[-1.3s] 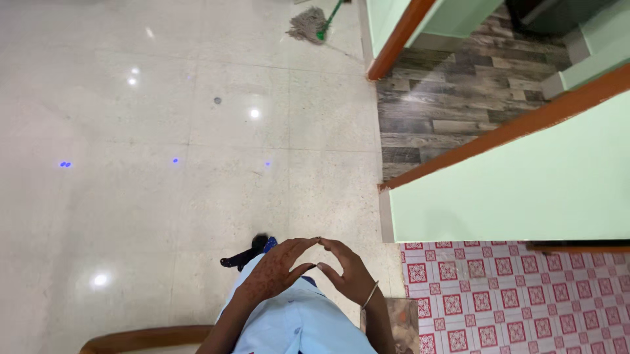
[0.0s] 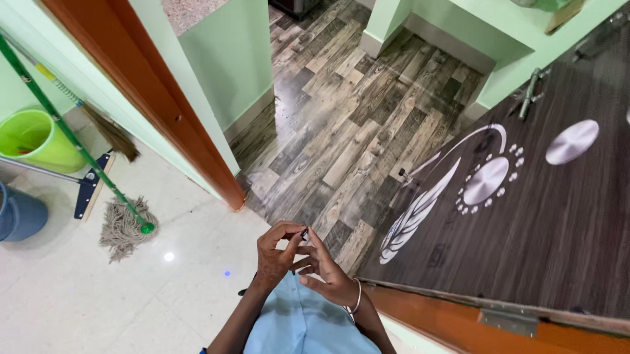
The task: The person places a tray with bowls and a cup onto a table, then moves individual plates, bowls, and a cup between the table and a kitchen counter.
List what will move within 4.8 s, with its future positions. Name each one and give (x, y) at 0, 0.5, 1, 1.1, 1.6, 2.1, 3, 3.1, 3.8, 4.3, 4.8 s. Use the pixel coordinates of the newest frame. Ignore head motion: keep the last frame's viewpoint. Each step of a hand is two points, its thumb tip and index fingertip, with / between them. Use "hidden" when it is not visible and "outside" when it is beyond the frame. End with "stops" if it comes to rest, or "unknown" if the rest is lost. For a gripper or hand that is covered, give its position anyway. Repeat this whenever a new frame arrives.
left hand: (301, 233)/(303, 227) (302, 69)/(304, 62) outside outside outside outside outside outside outside outside outside
right hand: (300, 278)/(311, 228) (307, 97)/(313, 70) outside outside outside outside outside outside outside outside outside

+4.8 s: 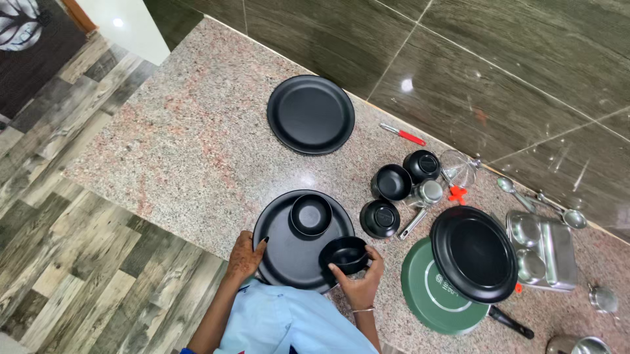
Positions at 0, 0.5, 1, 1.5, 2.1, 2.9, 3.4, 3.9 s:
small black bowl: (310, 215) (310, 215) (250, 214) (81, 241) outside outside outside (67, 22)
small black bowl: (344, 257) (336, 247) (303, 234) (211, 251) (50, 230) outside outside (133, 124)
large round black plate: (303, 242) (303, 240) (265, 240) (170, 244) outside outside outside (141, 120)
left hand: (264, 243)/(252, 238) (261, 234)/(256, 239) (207, 257)/(209, 260) (102, 274)/(124, 270) outside outside outside (8, 32)/(32, 17)
right hand: (333, 263)/(371, 244) (347, 242)/(362, 232) (329, 240)/(327, 230) (222, 232)/(224, 220) (41, 202)/(45, 192) outside outside (107, 135)/(122, 140)

